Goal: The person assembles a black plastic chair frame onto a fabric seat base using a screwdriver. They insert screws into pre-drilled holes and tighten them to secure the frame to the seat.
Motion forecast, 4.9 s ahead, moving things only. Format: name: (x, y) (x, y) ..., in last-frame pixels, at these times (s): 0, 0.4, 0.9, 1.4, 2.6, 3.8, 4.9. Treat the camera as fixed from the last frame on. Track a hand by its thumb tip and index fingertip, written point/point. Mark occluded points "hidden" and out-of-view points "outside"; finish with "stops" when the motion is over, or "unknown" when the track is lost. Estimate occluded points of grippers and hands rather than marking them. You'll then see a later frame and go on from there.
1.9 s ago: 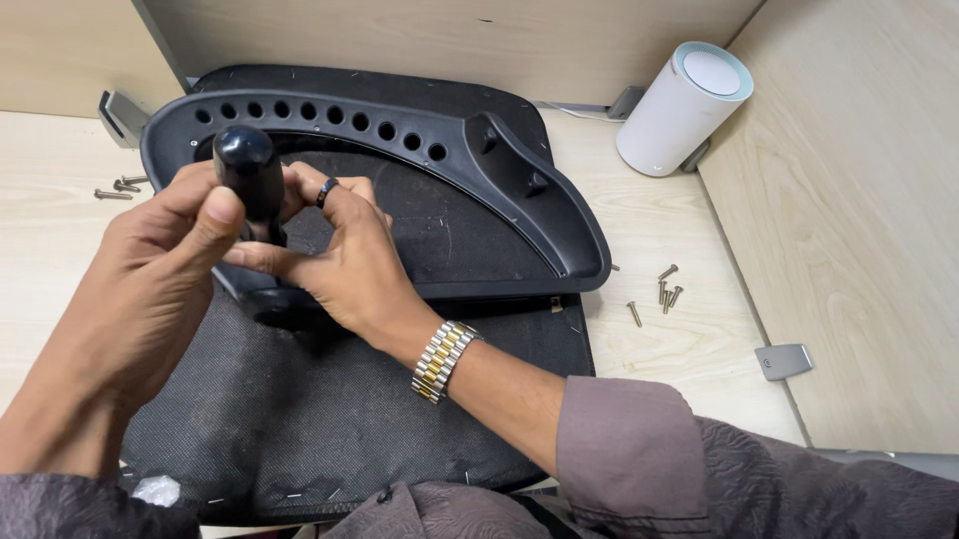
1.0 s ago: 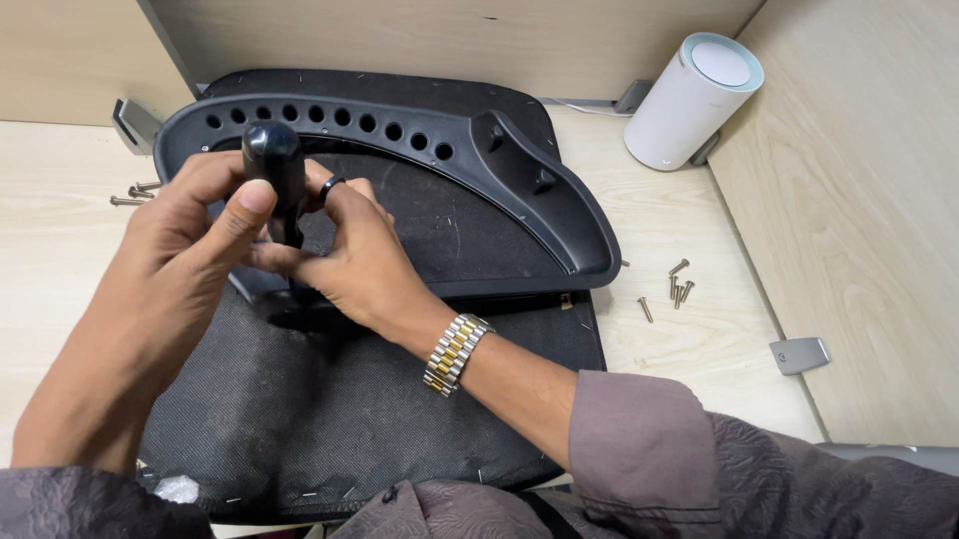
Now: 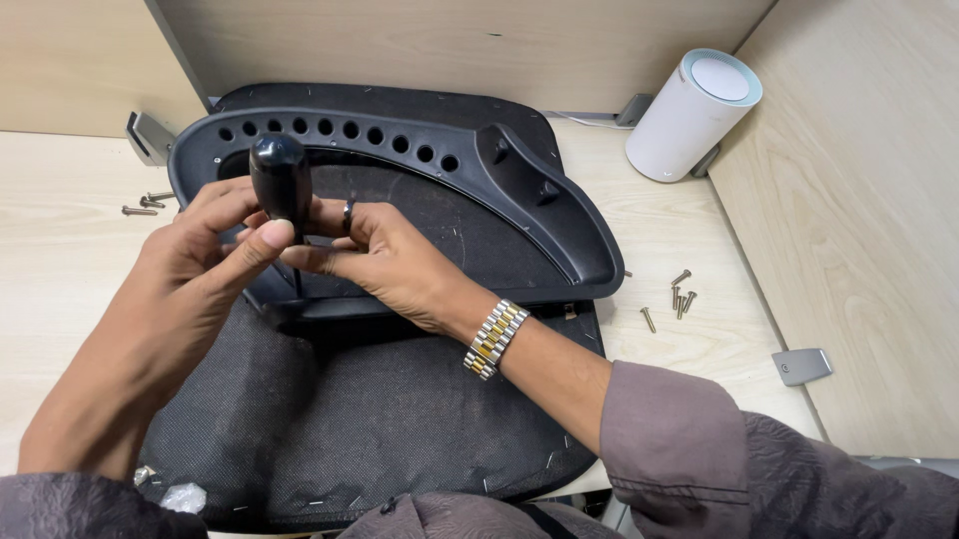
black-handled screwdriver: (286, 201) (310, 194) (244, 197) (258, 212) (283, 196) (282, 206) (266, 192)
left hand: (276, 230)/(302, 211) (289, 277)/(298, 269) (271, 272)/(270, 248) (272, 279)/(265, 262) (291, 276)/(294, 257) (284, 287)/(288, 268) (280, 292)/(288, 276)
right hand: (293, 262)/(271, 230) (278, 263)/(301, 239) (266, 241)/(248, 173) (223, 269)/(301, 243) (266, 252)/(258, 220) (239, 261)/(295, 240) (248, 257)/(299, 238)

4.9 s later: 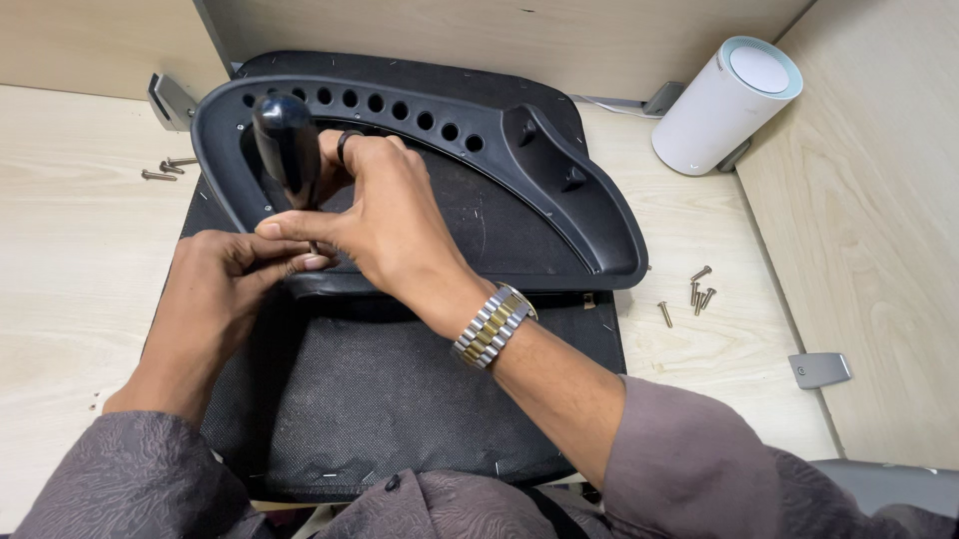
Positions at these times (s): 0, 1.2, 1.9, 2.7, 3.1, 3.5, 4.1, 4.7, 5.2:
black-handled screwdriver: (294, 165) (286, 163) (293, 158) (259, 150) (300, 155) (292, 155) (276, 150) (278, 149) (275, 165)
left hand: (303, 267)/(311, 252) (292, 238)/(296, 221) (305, 245)/(318, 233) (304, 239)/(314, 232) (314, 246)/(325, 241) (316, 243)/(324, 239) (312, 247)/(322, 241) (309, 246)/(316, 248) (305, 252)/(318, 244)
right hand: (277, 229)/(326, 212) (267, 227)/(280, 183) (282, 208)/(279, 171) (284, 206)/(252, 159) (280, 221)/(329, 194) (282, 211)/(257, 179) (283, 217)/(292, 201) (270, 217)/(301, 201) (270, 238)/(300, 212)

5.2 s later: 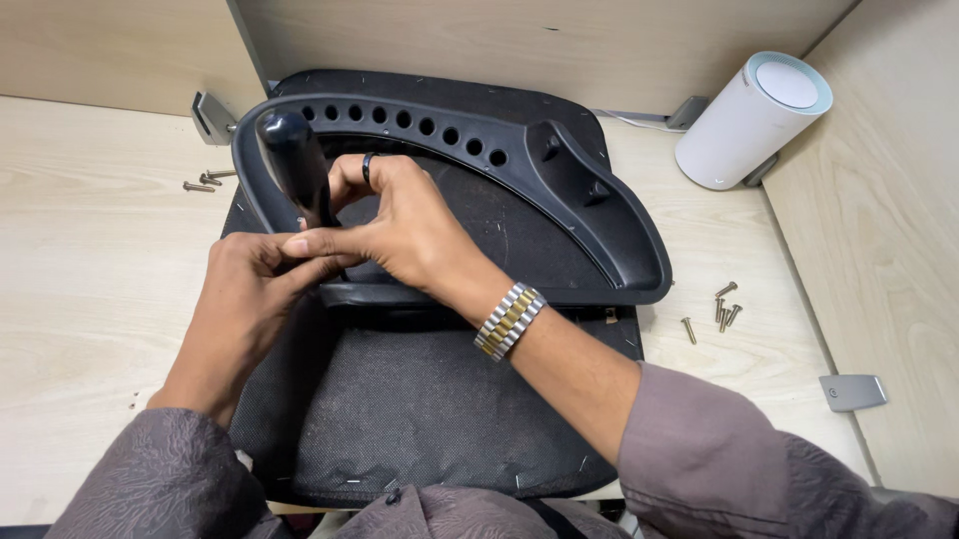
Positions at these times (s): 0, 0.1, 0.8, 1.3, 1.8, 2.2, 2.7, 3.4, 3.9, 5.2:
black-handled screwdriver: (303, 180) (298, 179) (310, 169) (336, 177) (309, 177) (302, 174) (368, 189) (374, 168) (391, 191) (393, 182)
left hand: (328, 262)/(341, 254) (330, 263)/(339, 259) (334, 262)/(344, 254) (345, 263)/(358, 251) (342, 265)/(355, 252) (342, 264)/(354, 261) (270, 269)/(263, 255) (303, 283)/(283, 272) (311, 208)/(254, 236) (317, 262)/(249, 214)
right hand: (297, 249)/(325, 224) (288, 251)/(336, 229) (289, 238)/(302, 182) (298, 240)/(343, 224) (300, 241)/(325, 212) (293, 229)/(286, 197) (300, 240)/(329, 206) (326, 224)/(388, 218) (346, 238)/(334, 212) (348, 247)/(364, 231)

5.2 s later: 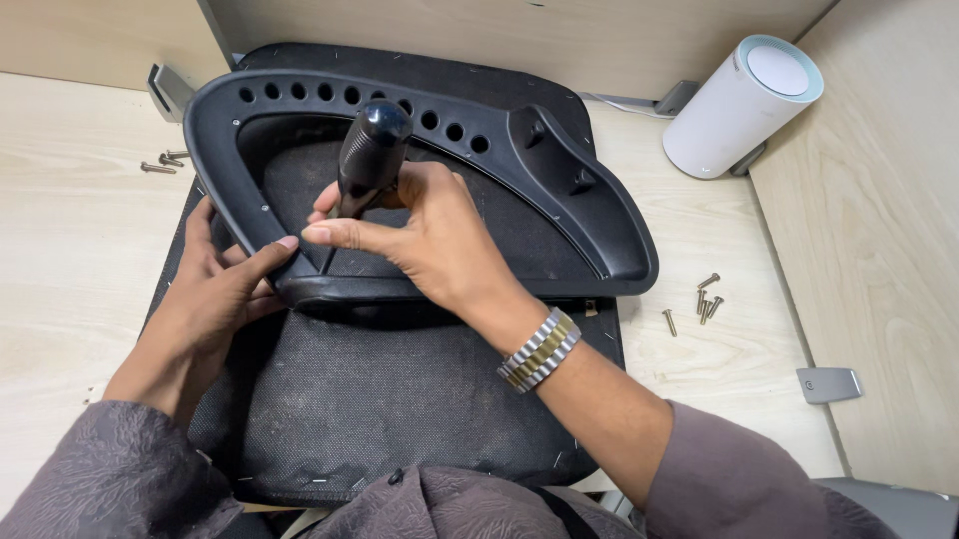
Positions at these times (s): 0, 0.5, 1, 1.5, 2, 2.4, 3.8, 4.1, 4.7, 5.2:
black-handled screwdriver: (366, 168) (357, 157) (349, 170) (352, 155) (356, 144) (353, 143) (318, 140) (307, 139) (328, 139) (360, 147)
left hand: (287, 250)/(213, 197) (287, 246)/(215, 193) (287, 255)/(210, 199) (286, 253)/(211, 198) (285, 251)/(208, 199) (286, 254)/(211, 199) (295, 279)/(234, 196) (296, 277)/(240, 194) (293, 277)/(223, 200) (298, 279)/(233, 196)
right hand: (315, 238)/(334, 220) (338, 219)/(322, 130) (302, 234)/(345, 209) (326, 210)/(309, 174) (319, 199)/(324, 152) (315, 210)/(352, 173) (292, 194)/(288, 151) (297, 209)/(301, 151) (322, 206)/(288, 143) (308, 189)/(347, 180)

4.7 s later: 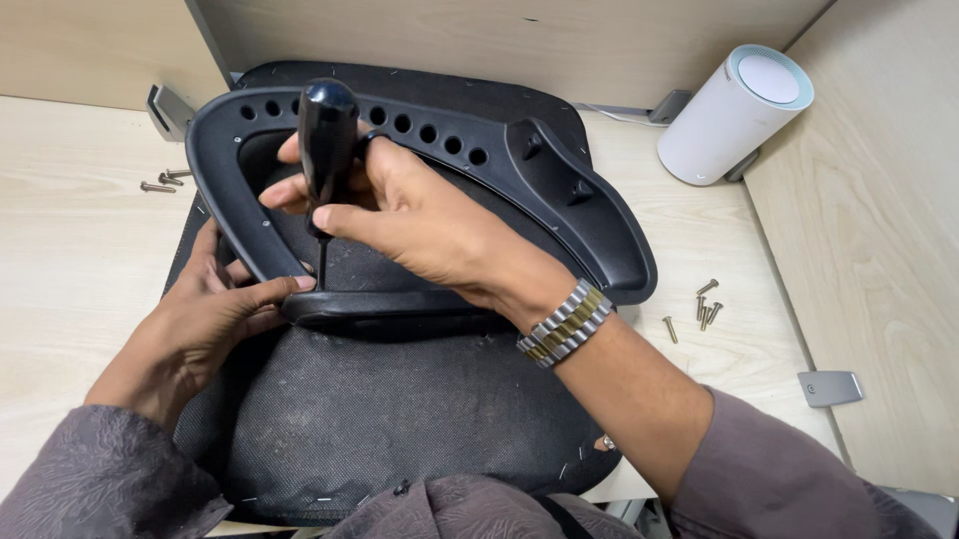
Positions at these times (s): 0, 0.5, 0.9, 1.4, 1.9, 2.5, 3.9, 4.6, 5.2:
black-handled screwdriver: (327, 154) (358, 161) (461, 165) (529, 185) (481, 141) (452, 107) (437, 103) (415, 104) (529, 102)
black plastic chair armrest frame: (462, 160) (461, 163) (438, 149) (463, 162) (426, 155) (414, 156) (409, 155) (420, 158) (454, 166)
left hand: (294, 289)/(226, 216) (300, 291)/(236, 212) (296, 275)/(230, 220) (291, 263)/(240, 231) (288, 241)/(269, 266) (345, 161)/(358, 169) (348, 162)/(367, 168) (350, 164)/(367, 168) (398, 167)/(412, 170)
right hand: (321, 218)/(288, 159) (308, 202)/(346, 193) (429, 170)/(440, 186) (509, 184)/(519, 186) (458, 148)/(467, 138) (420, 121)/(426, 108) (394, 125)/(404, 104) (373, 131)/(394, 120) (484, 113)/(496, 107)

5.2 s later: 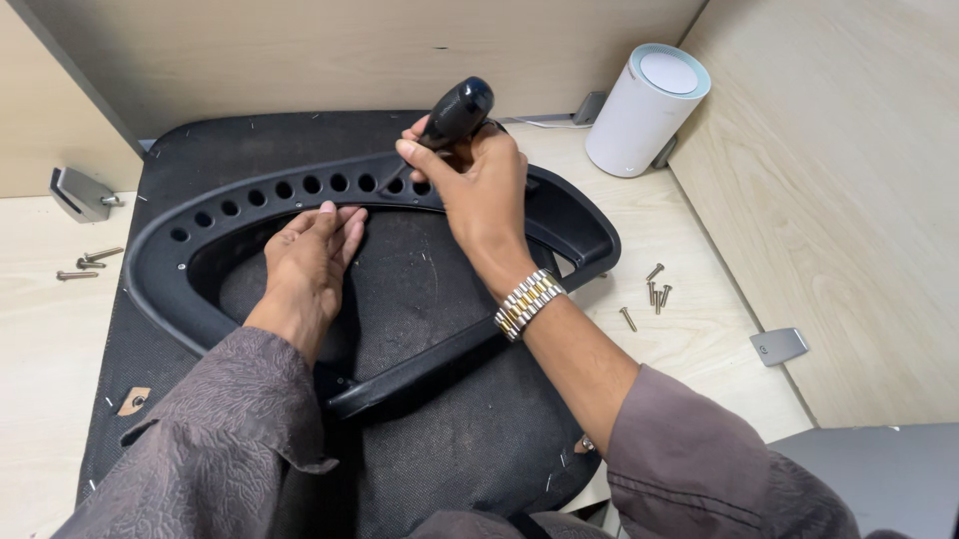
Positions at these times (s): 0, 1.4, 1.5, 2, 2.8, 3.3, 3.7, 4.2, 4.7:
black-handled screwdriver: (444, 127) (496, 141) (497, 141) (485, 134) (500, 121) (483, 114) (469, 109) (467, 117) (498, 169)
black plastic chair armrest frame: (390, 195) (417, 195) (417, 195) (415, 194) (417, 190) (414, 193) (415, 192) (416, 193) (410, 197)
left hand: (331, 204)/(347, 204) (413, 205)/(408, 210) (414, 205)/(409, 211) (409, 205)/(409, 210) (402, 200)/(406, 207) (397, 199)/(404, 207) (399, 200)/(408, 207) (396, 198)/(406, 207) (390, 222)/(400, 222)
right hand: (401, 144)/(412, 135) (457, 158)/(468, 145) (458, 158)/(469, 147) (455, 172)/(449, 151) (445, 137)/(490, 169) (461, 146)/(464, 118) (433, 137)/(466, 132) (439, 151)/(455, 140) (453, 162)/(467, 178)

